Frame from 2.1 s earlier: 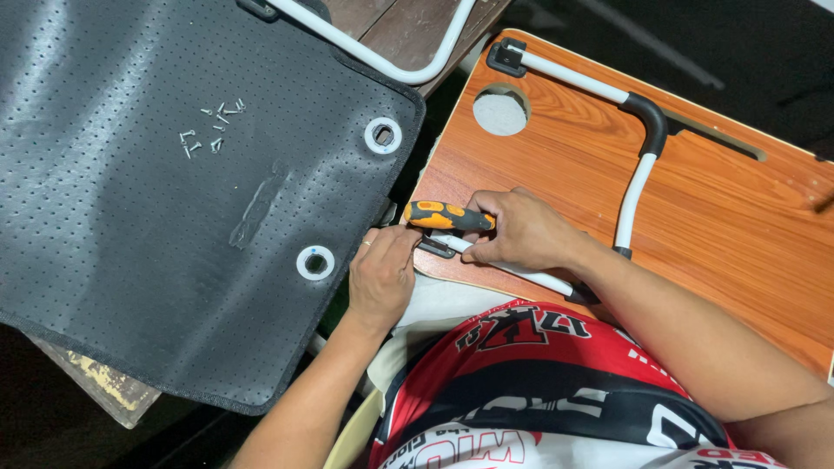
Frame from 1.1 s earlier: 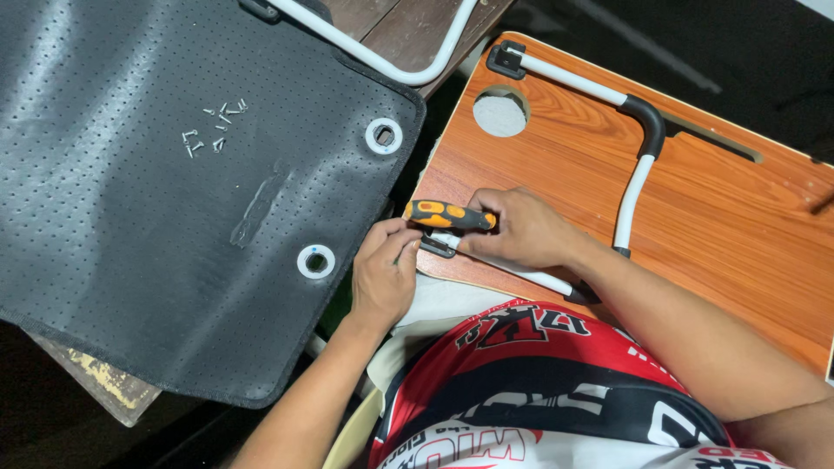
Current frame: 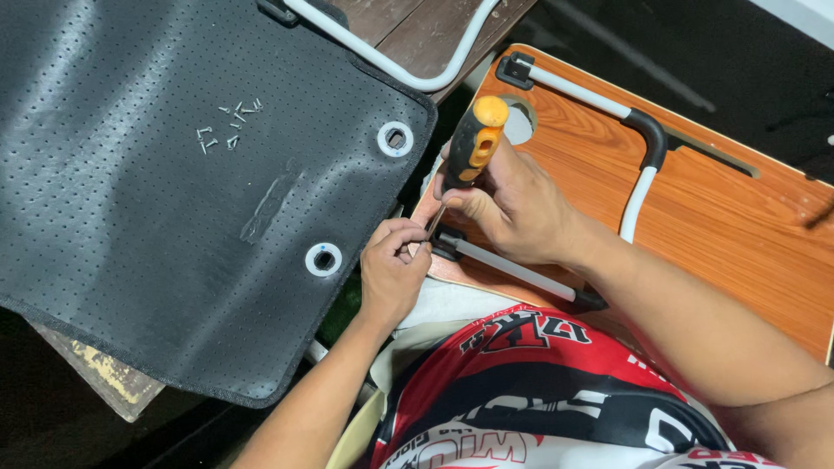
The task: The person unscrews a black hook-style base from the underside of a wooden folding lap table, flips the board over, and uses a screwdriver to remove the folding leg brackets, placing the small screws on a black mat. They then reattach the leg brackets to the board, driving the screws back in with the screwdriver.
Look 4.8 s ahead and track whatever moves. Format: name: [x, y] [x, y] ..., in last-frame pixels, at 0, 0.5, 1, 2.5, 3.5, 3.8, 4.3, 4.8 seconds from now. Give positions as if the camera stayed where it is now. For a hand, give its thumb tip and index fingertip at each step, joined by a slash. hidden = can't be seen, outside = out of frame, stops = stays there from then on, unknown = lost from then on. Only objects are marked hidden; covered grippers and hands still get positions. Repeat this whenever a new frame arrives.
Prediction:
orange and black screwdriver: [467, 156] [475, 194] [467, 171] [482, 167] [473, 171] [471, 172] [495, 185] [499, 203]
left hand: [427, 248]/[427, 237] [429, 246]/[429, 233] [438, 249]/[431, 213] [464, 228]/[473, 206] [465, 212]/[467, 207] [471, 213]/[474, 211] [465, 215]/[469, 211] [457, 216]/[455, 216]
right hand: [447, 198]/[450, 163] [474, 215]/[454, 197] [440, 217]/[469, 170] [451, 197]/[507, 152] [453, 199]/[474, 143] [455, 201]/[488, 144] [464, 221]/[486, 152] [481, 243]/[477, 181]

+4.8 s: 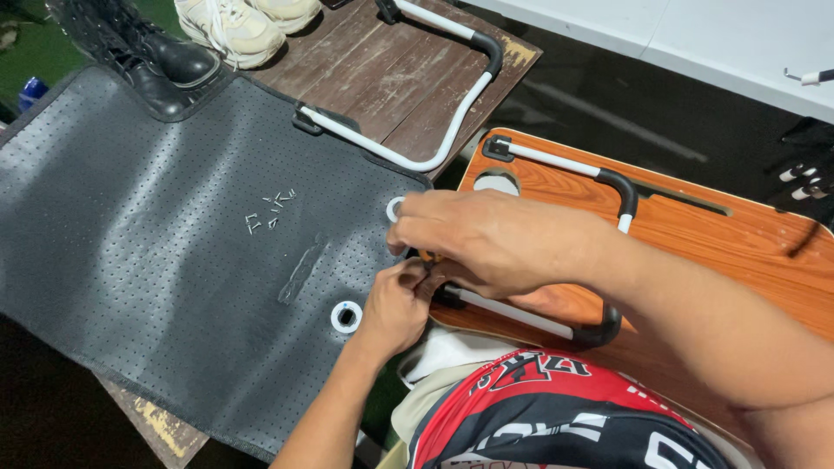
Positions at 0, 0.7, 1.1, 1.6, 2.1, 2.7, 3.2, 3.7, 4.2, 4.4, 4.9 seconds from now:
orange and black screwdriver: [427, 254] [433, 261] [428, 257] [417, 250] [433, 230] [520, 162] [627, 100] [638, 101] [633, 115] [632, 117] [629, 104]
left hand: [437, 276]/[437, 276] [432, 283]/[436, 276] [432, 284]/[442, 284] [432, 276]/[437, 277] [324, 218]/[315, 209] [283, 198]/[280, 202] [320, 161]/[317, 158] [496, 159]/[495, 161] [473, 154]/[478, 147] [475, 155]/[478, 149] [488, 149]/[489, 154]
right hand: [423, 286]/[406, 242] [422, 293]/[402, 235] [419, 291]/[409, 241] [406, 279]/[431, 234] [413, 252]/[416, 199] [534, 154]/[565, 104] [666, 74]/[693, 45] [668, 84]/[698, 52] [665, 88]/[684, 64] [666, 92]/[684, 66] [671, 84]/[694, 50]

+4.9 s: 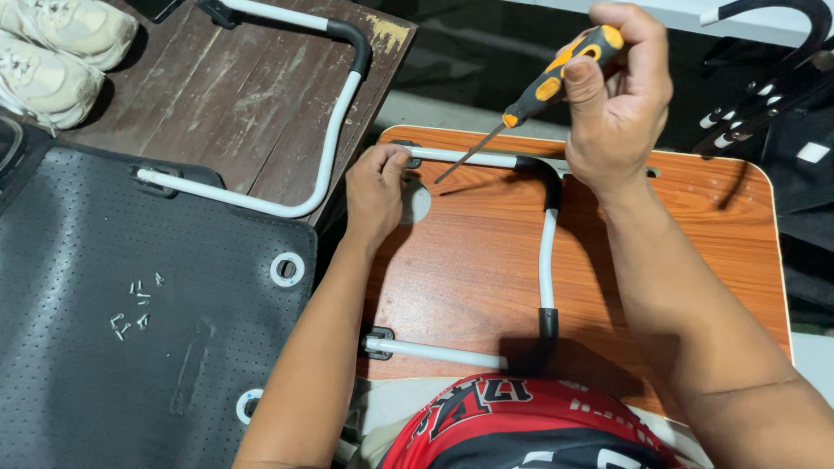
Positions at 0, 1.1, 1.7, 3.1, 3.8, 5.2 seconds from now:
orange and black screwdriver: [534, 98] [525, 89] [531, 68] [431, 85] stops
small silver screw: hidden [426, 178] [418, 164] stops
left hand: [402, 153]/[405, 156] [424, 175]/[431, 174] [414, 163]/[419, 157] [420, 157]/[419, 153] [422, 162]/[419, 155] [418, 167]/[418, 153]
right hand: [574, 74]/[596, 25] [575, 66]/[588, 5] [588, 38]/[593, 2] [429, 58]/[438, 24] [415, 70]/[426, 28] [426, 62]/[430, 33]

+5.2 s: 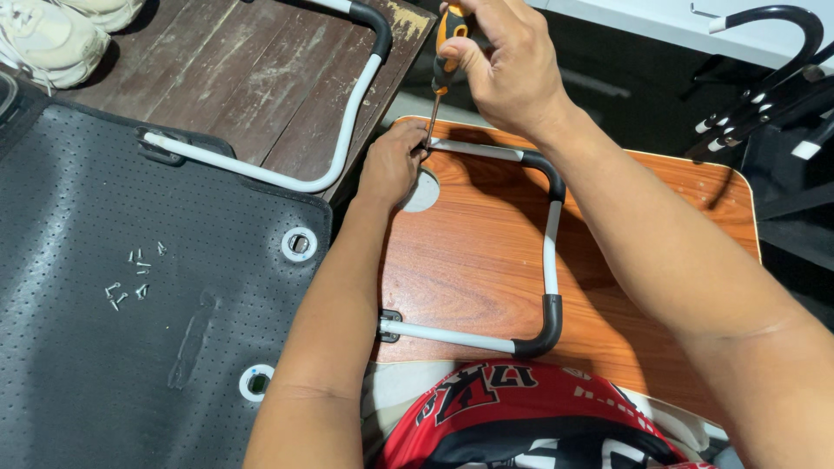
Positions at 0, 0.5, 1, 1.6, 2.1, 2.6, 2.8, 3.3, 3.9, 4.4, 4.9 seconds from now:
orange and black screwdriver: [444, 68] [426, 73] [427, 80] [432, 61] [446, 71] [434, 64] [434, 83] [427, 95] [429, 109] [426, 83] [433, 76]
left hand: [424, 153]/[425, 139] [422, 153]/[423, 138] [421, 158]/[422, 132] [404, 147]/[409, 118] [397, 149]/[412, 123] [402, 145]/[413, 121] stops
right hand: [446, 41]/[452, 11] [413, 52]/[410, 7] [394, 40]/outside [416, 46]/outside [427, 47]/[447, 12] [409, 56]/outside [413, 64]/[451, 18] [413, 79]/[417, 15] [411, 78]/[423, 30] [410, 87]/[411, 26] [412, 73]/[446, 41]

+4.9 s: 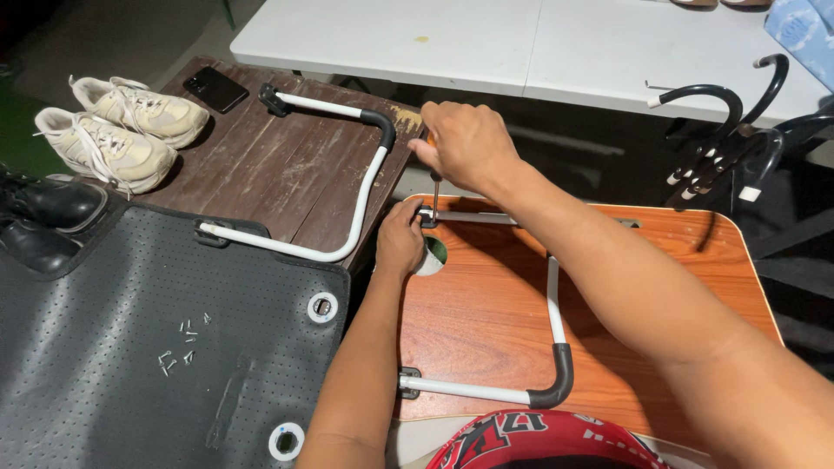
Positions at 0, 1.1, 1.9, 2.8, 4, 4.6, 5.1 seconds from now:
orange and black screwdriver: [434, 163] [439, 170] [439, 163] [432, 153] [313, 243] [397, 220] [482, 249]
left hand: [417, 219]/[421, 199] [418, 219]/[424, 202] [421, 217]/[425, 201] [422, 215]/[426, 198] [209, 302]/[204, 304] [213, 290]/[212, 291] [417, 385]/[421, 383]
right hand: [416, 163]/[442, 136] [425, 165]/[451, 134] [414, 161]/[446, 134] [419, 159]/[443, 126] [341, 236]/[361, 217] [421, 215]/[443, 195] [504, 239]/[526, 215]

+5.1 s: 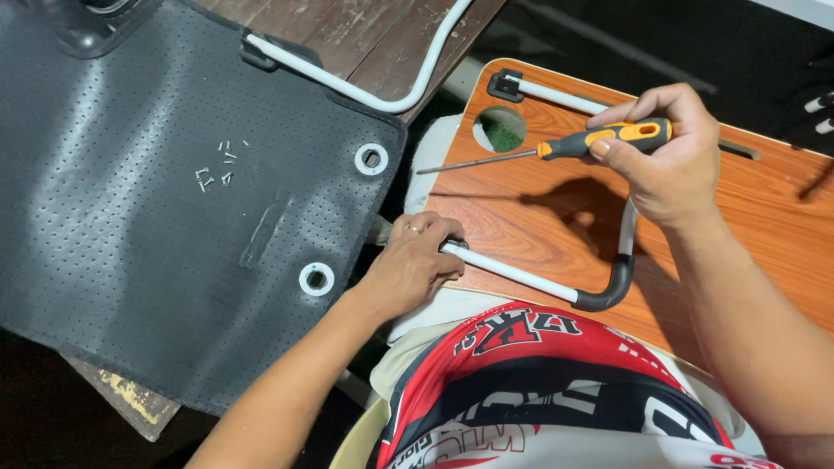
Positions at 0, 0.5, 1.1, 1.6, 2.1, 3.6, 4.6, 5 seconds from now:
orange and black screwdriver: [567, 147] [575, 156] [615, 189] [548, 223] [543, 228] [524, 233] [519, 220] [484, 223]
left hand: [451, 275]/[456, 273] [455, 281]/[453, 265] [453, 275]/[458, 253] [456, 282]/[460, 243] [456, 281]/[460, 244] [456, 281]/[466, 251] [460, 277]/[468, 249] [463, 271]/[476, 231]
right hand: [599, 140]/[635, 117] [609, 151]/[643, 127] [654, 186]/[691, 144] [571, 226]/[596, 196] [562, 234]/[587, 204] [537, 249]/[556, 216] [507, 236]/[532, 192] [479, 250]/[485, 201]

